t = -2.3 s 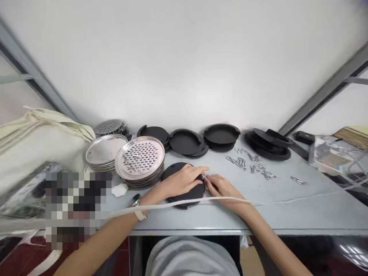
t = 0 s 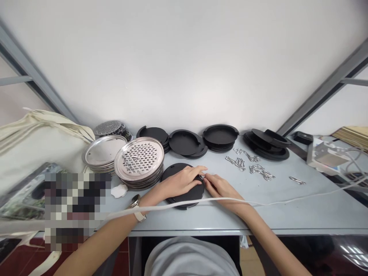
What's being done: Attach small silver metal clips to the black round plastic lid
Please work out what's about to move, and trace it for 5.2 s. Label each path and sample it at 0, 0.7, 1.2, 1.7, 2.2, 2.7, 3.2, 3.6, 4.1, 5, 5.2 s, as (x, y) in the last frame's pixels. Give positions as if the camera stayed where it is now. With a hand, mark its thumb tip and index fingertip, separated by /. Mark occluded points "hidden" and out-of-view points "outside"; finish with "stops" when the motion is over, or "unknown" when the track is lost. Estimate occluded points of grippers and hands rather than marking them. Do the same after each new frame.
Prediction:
right hand: (205, 181)/(202, 184) (205, 180)/(204, 186) (205, 181)/(204, 188) (204, 181)/(205, 190) (204, 181)/(204, 189) (204, 181)/(205, 189) stops

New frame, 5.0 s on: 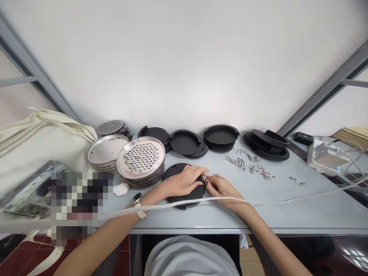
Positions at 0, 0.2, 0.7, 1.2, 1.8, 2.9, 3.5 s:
left hand: (201, 183)/(211, 174) (202, 183)/(212, 174) (200, 180)/(211, 174) (202, 181)/(203, 173) (202, 180)/(204, 175) (204, 182)/(205, 178) (204, 183)/(206, 176)

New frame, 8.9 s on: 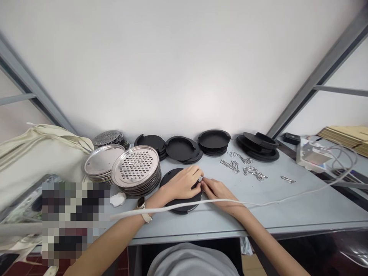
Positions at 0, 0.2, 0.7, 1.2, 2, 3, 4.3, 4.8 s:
left hand: (200, 183)/(202, 180) (200, 183)/(206, 176) (199, 185)/(206, 176) (199, 185)/(207, 176) (199, 186)/(206, 177) (197, 186)/(207, 173) (198, 186)/(208, 177) (199, 186)/(206, 179)

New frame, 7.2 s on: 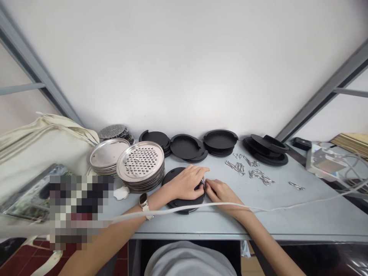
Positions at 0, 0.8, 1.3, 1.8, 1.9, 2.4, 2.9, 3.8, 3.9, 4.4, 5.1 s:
left hand: (202, 185)/(211, 173) (204, 186)/(211, 174) (202, 185)/(211, 174) (202, 185)/(210, 176) (202, 185)/(210, 176) (203, 185)/(210, 177) (202, 185)/(212, 180) (202, 185)/(213, 180) (202, 185)/(213, 181) (202, 185)/(212, 180) (202, 185)/(210, 177)

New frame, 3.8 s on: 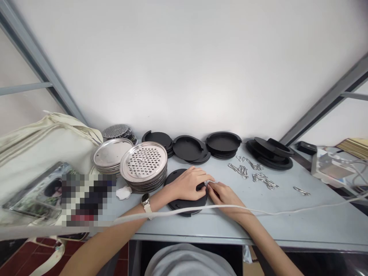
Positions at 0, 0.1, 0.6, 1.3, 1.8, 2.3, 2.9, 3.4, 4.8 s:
left hand: (205, 187)/(216, 183) (205, 187)/(216, 183) (205, 187)/(215, 182) (204, 187)/(213, 179) (202, 188)/(201, 185) (206, 191)/(205, 187) (206, 190)/(209, 183) (206, 190)/(216, 176) (208, 190)/(217, 180)
right hand: (208, 188)/(209, 195) (208, 187)/(209, 195) (208, 187)/(208, 192) (208, 186)/(211, 195) (209, 184)/(209, 189) (211, 182)/(215, 191) (210, 184)/(213, 195) stops

